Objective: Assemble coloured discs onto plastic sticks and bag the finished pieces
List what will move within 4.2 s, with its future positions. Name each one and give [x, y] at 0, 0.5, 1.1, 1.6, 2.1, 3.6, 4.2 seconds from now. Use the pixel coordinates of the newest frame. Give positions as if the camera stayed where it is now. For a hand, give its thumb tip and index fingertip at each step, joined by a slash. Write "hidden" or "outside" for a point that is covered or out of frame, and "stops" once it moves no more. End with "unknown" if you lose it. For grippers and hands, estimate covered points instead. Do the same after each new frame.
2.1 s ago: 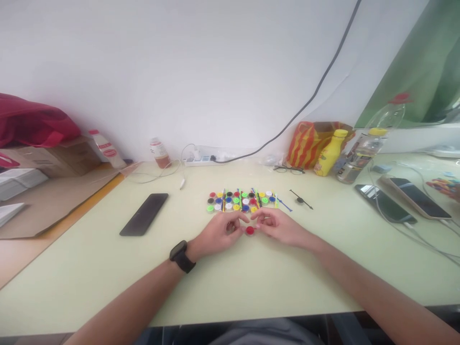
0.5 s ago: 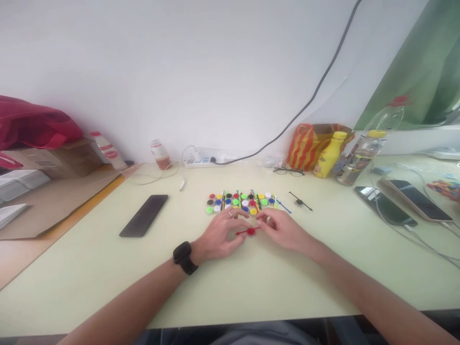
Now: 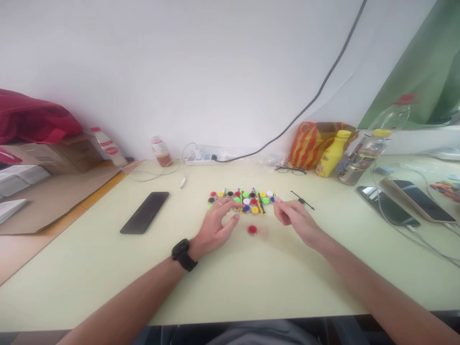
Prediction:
blue plastic disc: [272, 199] [272, 199] [272, 199] [272, 199] [272, 199] [246, 211] [239, 209]
blue plastic stick: [286, 204] [286, 204] [283, 202] [286, 195] [289, 192] [268, 210] [261, 224]
left hand: [238, 214]/[246, 209] [236, 208]/[242, 206] [236, 207]/[242, 206] [236, 207]/[242, 206] [237, 208]/[242, 208] [247, 219]/[248, 209] [242, 212]/[238, 208]
right hand: [276, 198]/[286, 225] [283, 192]/[283, 201] [289, 203]/[287, 206] [291, 200]/[290, 203] [293, 197]/[290, 195] [259, 216]/[256, 214] [259, 225]/[251, 229]

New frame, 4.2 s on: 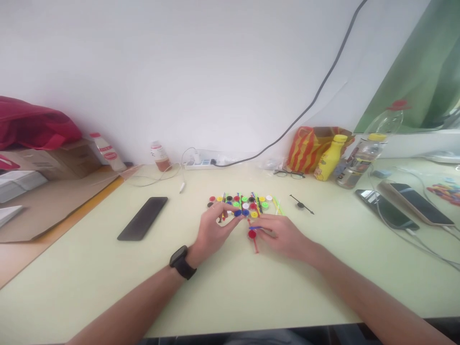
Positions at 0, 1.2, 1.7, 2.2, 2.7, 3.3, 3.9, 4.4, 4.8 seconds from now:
red plastic disc: [252, 234] [252, 237] [266, 232] [299, 212] stops
red plastic stick: [253, 236] [249, 237] [264, 231] [297, 212] [301, 216] stops
blue plastic disc: [238, 214] [240, 214] [247, 223] [252, 235] stops
blue plastic stick: [261, 229] [260, 234] [265, 226] [297, 205] [256, 226] [252, 232] stops
left hand: [242, 217]/[237, 212] [244, 219]/[239, 214] [249, 229]/[249, 223] [254, 242]/[257, 233] [250, 230]/[252, 226] [240, 235]/[244, 235] [254, 239]/[257, 234] [256, 243]/[252, 239] [250, 231]/[250, 222]
right hand: [258, 230]/[250, 234] [262, 231]/[248, 235] [269, 233]/[271, 238] [298, 213]/[299, 212] [257, 229]/[253, 228] [262, 235]/[262, 237] [263, 236]/[262, 240] [262, 232]/[262, 238] [260, 226]/[257, 217]

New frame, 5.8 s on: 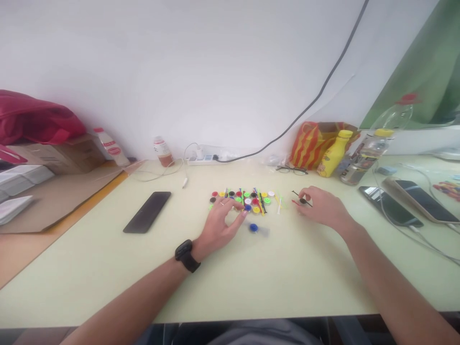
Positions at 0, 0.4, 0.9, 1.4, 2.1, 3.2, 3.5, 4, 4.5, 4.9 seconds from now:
blue plastic disc: [254, 227] [254, 227] [254, 227] [254, 227] [254, 227] [254, 227] [254, 227] [254, 227] [254, 226] [273, 229]
blue plastic stick: [254, 227] [254, 227] [254, 227] [254, 227] [254, 227] [254, 227] [254, 227] [254, 227] [254, 225] [270, 229]
left hand: [244, 213]/[244, 212] [244, 213]/[244, 214] [244, 213]/[244, 214] [244, 213]/[245, 215] [243, 211]/[244, 213] [258, 247]/[258, 203] [257, 246]/[258, 203] [257, 246]/[258, 205] [256, 240]/[258, 213] [251, 232]/[257, 221]
right hand: [299, 206]/[302, 203] [300, 207]/[301, 200] [282, 207]/[279, 201] [284, 210]/[276, 198] [273, 208]/[270, 207] [258, 244]/[252, 207] [259, 244]/[253, 206] [258, 245]/[251, 209] [258, 237]/[250, 229] [274, 233]/[275, 237]

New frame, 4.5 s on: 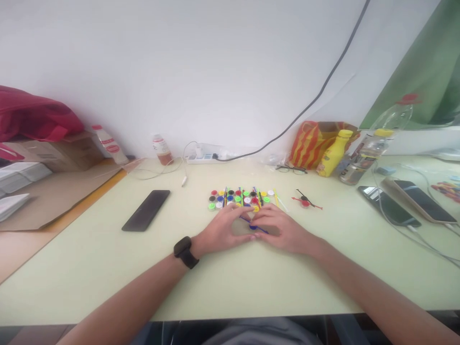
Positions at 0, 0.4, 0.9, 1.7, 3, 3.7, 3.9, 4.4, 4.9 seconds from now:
blue plastic disc: [253, 225] [272, 228] hidden hidden hidden hidden hidden hidden hidden
blue plastic stick: [254, 224] [270, 228] [302, 211] [317, 212] stops
green plastic disc: [267, 199] [267, 199] [267, 199] [267, 199] [267, 199] [267, 199] [267, 199] [267, 199] [269, 220]
green plastic stick: hidden [279, 200] [279, 200] [280, 202] [286, 195] [290, 192] [288, 194] [282, 195] [284, 205]
left hand: [256, 239]/[258, 212] [251, 231]/[256, 220] [250, 229]/[253, 224] [251, 230]/[252, 229] [252, 230]/[253, 231] [250, 231]/[252, 231] [250, 231]/[252, 231] [250, 230]/[253, 231] [253, 234]/[254, 229]
right hand: [257, 236]/[250, 228] [273, 232]/[274, 236] [307, 216]/[303, 215] [279, 209]/[277, 204] [282, 199]/[281, 193] [283, 194]/[284, 186] [281, 196]/[282, 186] [279, 197]/[276, 189] [280, 211]/[274, 205]

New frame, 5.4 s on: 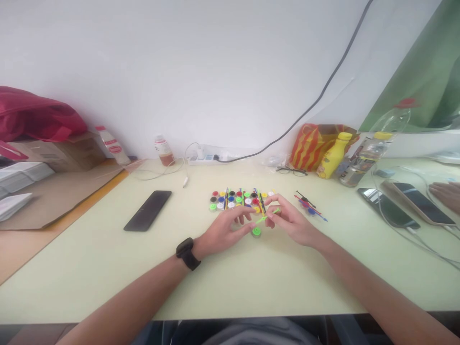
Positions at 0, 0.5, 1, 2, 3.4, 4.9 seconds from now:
green plastic stick: [264, 218] [259, 222] [259, 228] [257, 226] [256, 227] [252, 233]
left hand: [255, 227]/[259, 215] [252, 222]/[255, 219] [253, 229]/[255, 228] [249, 231]/[259, 231] [246, 216]/[251, 211] [258, 238]/[258, 234]
right hand: [268, 213]/[265, 210] [266, 222]/[264, 219] [270, 230]/[262, 219] [262, 226]/[262, 221] [267, 213]/[269, 235] [263, 231]/[261, 235]

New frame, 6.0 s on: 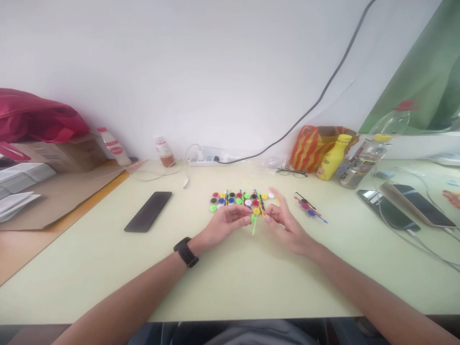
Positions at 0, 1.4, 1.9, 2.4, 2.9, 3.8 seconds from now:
green plastic disc: [254, 218] [252, 216] [247, 211] [247, 213] [249, 215] [257, 226]
green plastic stick: [254, 223] [253, 219] [247, 212] [248, 215] [249, 216] [262, 233]
left hand: [252, 221]/[253, 215] [251, 221]/[248, 215] [244, 210]/[247, 210] [246, 210]/[246, 215] [248, 213]/[248, 214] [256, 233]/[255, 225]
right hand: [267, 217]/[262, 214] [271, 212]/[278, 244] [266, 213]/[273, 232] [265, 218]/[260, 214] [265, 222]/[261, 201] [259, 224]/[265, 234]

